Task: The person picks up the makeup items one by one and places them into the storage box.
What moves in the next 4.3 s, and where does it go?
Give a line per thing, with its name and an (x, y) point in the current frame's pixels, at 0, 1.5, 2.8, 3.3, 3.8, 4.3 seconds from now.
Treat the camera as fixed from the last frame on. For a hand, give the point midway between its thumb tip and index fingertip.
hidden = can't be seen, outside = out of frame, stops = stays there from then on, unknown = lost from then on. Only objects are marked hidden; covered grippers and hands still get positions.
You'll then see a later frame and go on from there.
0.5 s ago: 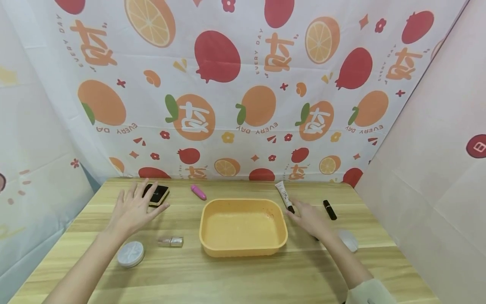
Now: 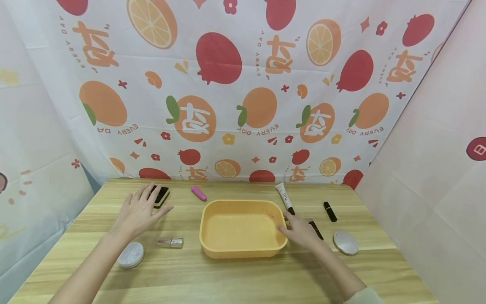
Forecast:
left hand: (152, 197) (166, 231) (164, 247) stops

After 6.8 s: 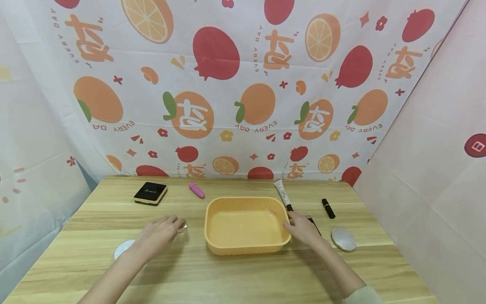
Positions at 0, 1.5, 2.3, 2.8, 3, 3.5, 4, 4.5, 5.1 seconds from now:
silver lipstick with clear cap: (179, 226) (185, 225) (190, 222) (193, 222) (195, 222) (196, 222) (199, 221) (201, 220) (205, 221)
left hand: (167, 228) (173, 226) (178, 225) (181, 226) (182, 226) (184, 225) (186, 224) (189, 223) (194, 223)

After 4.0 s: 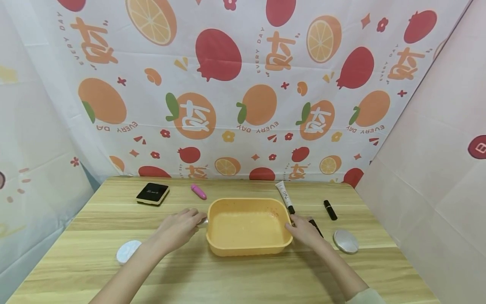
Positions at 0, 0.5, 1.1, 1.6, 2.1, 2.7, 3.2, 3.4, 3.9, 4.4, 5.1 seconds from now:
silver lipstick with clear cap: (200, 221) (203, 220) (207, 220) (210, 222) (213, 222) (215, 223) (218, 224) (220, 223) (225, 223) (227, 224) (232, 225)
left hand: (188, 224) (190, 223) (195, 223) (198, 224) (200, 225) (202, 226) (204, 226) (208, 226) (212, 226) (215, 227) (219, 228)

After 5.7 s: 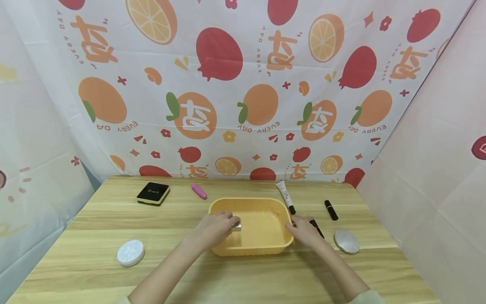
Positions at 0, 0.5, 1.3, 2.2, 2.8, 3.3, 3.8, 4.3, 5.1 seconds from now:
silver lipstick with clear cap: (234, 226) (235, 227) (238, 228) (231, 242) stops
left hand: (221, 228) (222, 229) (225, 231) (225, 230) (221, 226) (218, 219) (214, 213) (210, 207) (196, 196)

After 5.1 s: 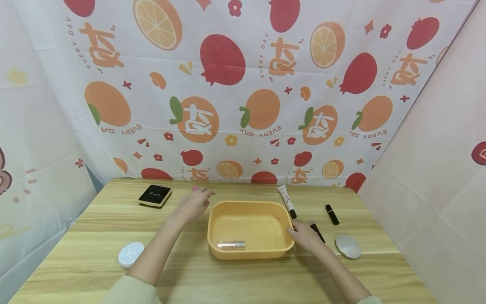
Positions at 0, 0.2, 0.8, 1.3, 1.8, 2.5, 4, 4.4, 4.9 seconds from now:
pink lip balm tube: (197, 191) (197, 191) (197, 191) (203, 197) (200, 194) (198, 192) (202, 202) stops
left hand: (198, 198) (196, 196) (191, 201) (191, 201) (191, 204) (189, 202) (188, 204) stops

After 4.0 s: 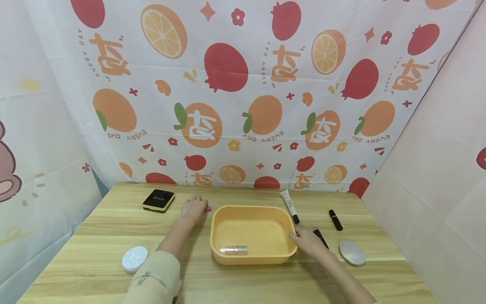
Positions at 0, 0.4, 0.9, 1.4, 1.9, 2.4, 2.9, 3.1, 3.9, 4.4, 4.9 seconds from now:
pink lip balm tube: (205, 206) (205, 207) (206, 209) (207, 204) (206, 204) (206, 203) (209, 203) (211, 203) (219, 207) (227, 214) (233, 217)
left hand: (191, 208) (191, 209) (194, 211) (196, 208) (192, 207) (194, 206) (196, 205) (197, 205) (208, 209) (214, 216) (221, 220)

